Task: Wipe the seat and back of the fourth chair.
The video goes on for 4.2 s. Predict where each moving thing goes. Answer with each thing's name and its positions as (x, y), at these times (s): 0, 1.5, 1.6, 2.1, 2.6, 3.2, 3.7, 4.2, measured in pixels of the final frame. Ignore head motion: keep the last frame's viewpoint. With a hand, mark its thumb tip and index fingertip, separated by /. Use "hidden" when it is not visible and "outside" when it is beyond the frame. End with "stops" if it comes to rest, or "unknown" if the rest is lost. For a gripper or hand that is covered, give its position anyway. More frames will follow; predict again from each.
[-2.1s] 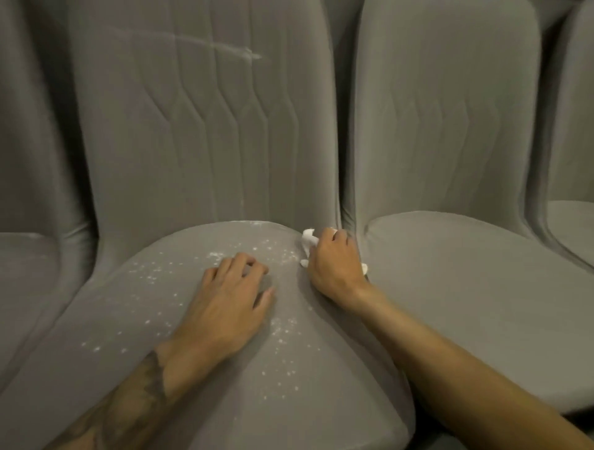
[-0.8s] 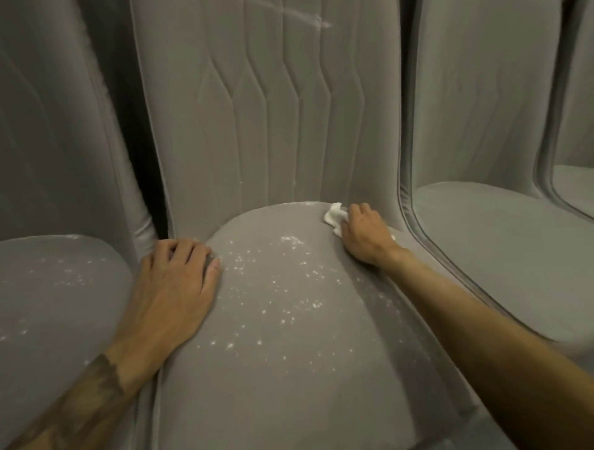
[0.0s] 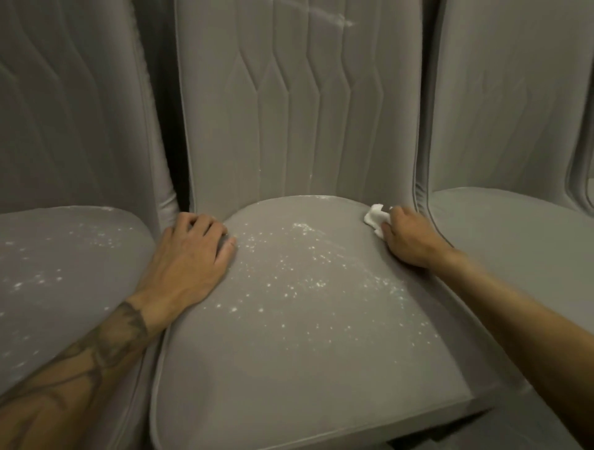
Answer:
crumpled white wipe: (377, 219) (396, 243) (396, 235) (384, 252) (385, 287) (410, 280) (366, 273) (336, 249)
left hand: (231, 240)/(223, 241) (227, 253)/(221, 250) stops
right hand: (387, 224)/(395, 223) (402, 248)/(410, 251) (402, 238)/(410, 238) (388, 260)/(396, 264) (393, 303)/(402, 304) (417, 287)/(425, 292) (372, 285)/(383, 286) (346, 249)/(356, 255)

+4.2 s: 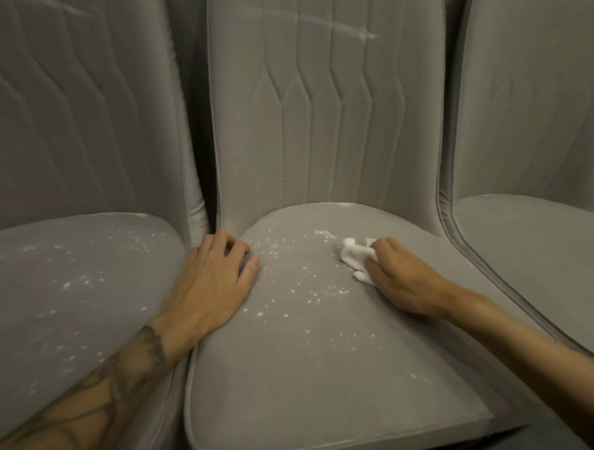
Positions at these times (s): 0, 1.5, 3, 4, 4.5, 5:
crumpled white wipe: (358, 257) (323, 218) (253, 242) (242, 237) (243, 272) (282, 293)
left hand: (254, 258)/(247, 255) (251, 256)/(249, 257) (221, 262)/(225, 259) (203, 269)/(219, 263) (209, 271)/(219, 267) (204, 269)/(217, 266)
right hand: (369, 257)/(378, 263) (331, 216)/(340, 218) (261, 237)/(264, 232) (250, 233)/(258, 232) (253, 272)/(259, 265) (294, 299)/(297, 288)

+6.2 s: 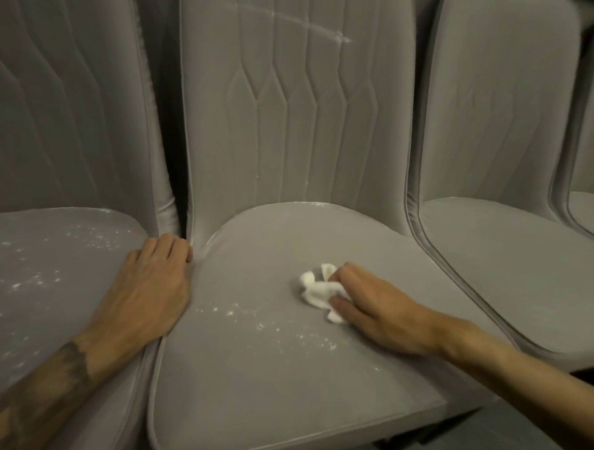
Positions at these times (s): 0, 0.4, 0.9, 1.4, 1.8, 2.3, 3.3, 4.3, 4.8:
crumpled white wipe: (323, 291) (318, 298) (316, 339) (362, 331) (306, 345) (300, 266) (178, 283) outside (144, 409)
left hand: (174, 270)/(185, 266) (184, 265)/(184, 266) (188, 262)/(182, 265) (188, 263)/(181, 267) (190, 262)/(182, 266) (166, 294)/(155, 287) (135, 311)/(144, 296) (134, 302)/(137, 297) (141, 301)/(138, 294)
right hand: (333, 297)/(337, 292) (327, 306)/(330, 297) (324, 352)/(328, 334) (370, 346)/(375, 330) (307, 363)/(322, 337) (310, 266)/(321, 267) (189, 281)/(195, 273) outside (159, 409)/(181, 384)

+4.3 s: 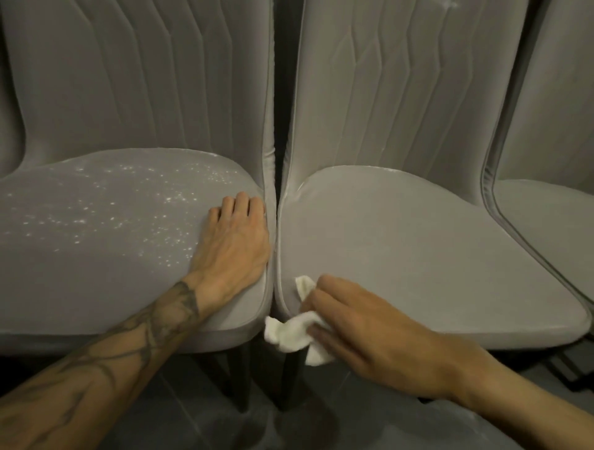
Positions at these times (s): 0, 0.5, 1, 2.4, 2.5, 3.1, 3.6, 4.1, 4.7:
crumpled white wipe: (297, 329) (282, 287) (324, 298) (380, 288) (399, 268) (292, 254) (430, 183) (415, 173) (397, 168)
left hand: (258, 221)/(258, 218) (262, 222)/(255, 218) (260, 221)/(255, 220) (262, 222)/(253, 222) (256, 221)/(251, 221) (264, 229)/(256, 223) (301, 207)/(292, 203) (302, 201)/(294, 196) (301, 202)/(295, 194)
right hand: (310, 327)/(312, 322) (296, 287)/(303, 278) (340, 311)/(341, 291) (398, 295)/(400, 292) (409, 276)/(414, 276) (302, 254)/(309, 251) (440, 186)/(448, 184) (422, 179)/(428, 173) (401, 171)/(409, 165)

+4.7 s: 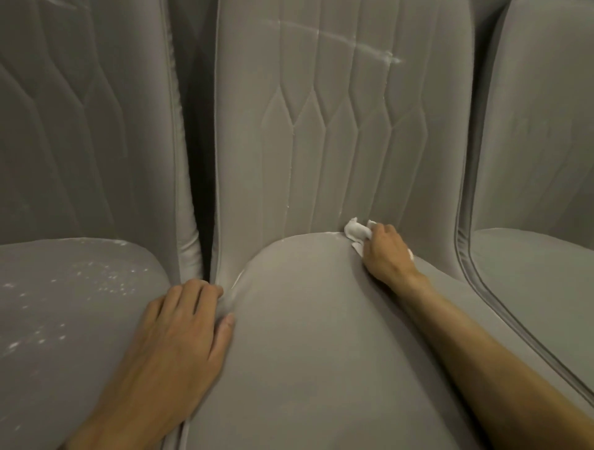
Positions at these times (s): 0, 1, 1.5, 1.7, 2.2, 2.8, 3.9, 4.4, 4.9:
crumpled white wipe: (359, 234) (313, 235) (309, 232) (282, 238) (268, 252) (256, 255) (233, 276) (209, 302) (188, 367)
left hand: (229, 318)/(223, 303) (227, 319)/(220, 303) (226, 318)/(219, 301) (227, 319)/(220, 302) (226, 318)/(221, 302) (205, 320)/(211, 318) (176, 328)/(187, 318) (169, 326)/(169, 298) (154, 331)/(165, 301)
right hand: (363, 239)/(373, 229) (323, 241)/(331, 242) (322, 238)/(323, 236) (292, 247)/(288, 243) (289, 251)/(284, 253) (273, 258)/(264, 258) (249, 278)/(249, 278) (229, 312)/(231, 311) (212, 357)/(206, 354)

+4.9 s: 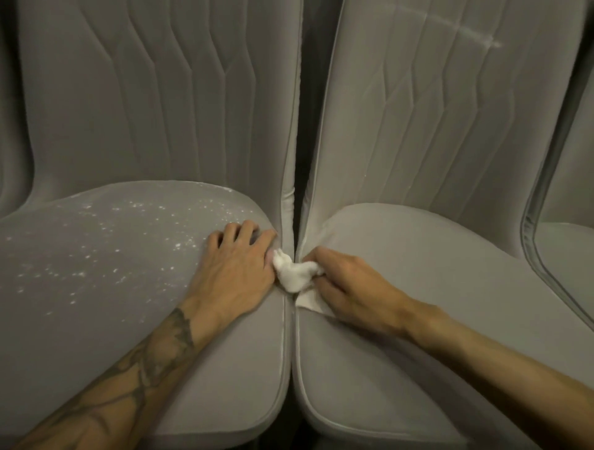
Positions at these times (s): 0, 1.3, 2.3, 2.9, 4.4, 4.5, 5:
crumpled white wipe: (299, 276) (315, 311) (391, 420) (381, 183) (534, 2) (525, 25) (528, 35)
left hand: (271, 251)/(271, 234) (304, 212)/(290, 205) (310, 279)/(299, 264) (343, 164)/(338, 132) (360, 79)/(350, 35) stops
right hand: (317, 272)/(311, 271) (331, 334)/(318, 332) (400, 415)/(381, 420) (393, 184)/(391, 185) (538, 8)/outside (524, 33)/(540, 20) (533, 35)/(549, 21)

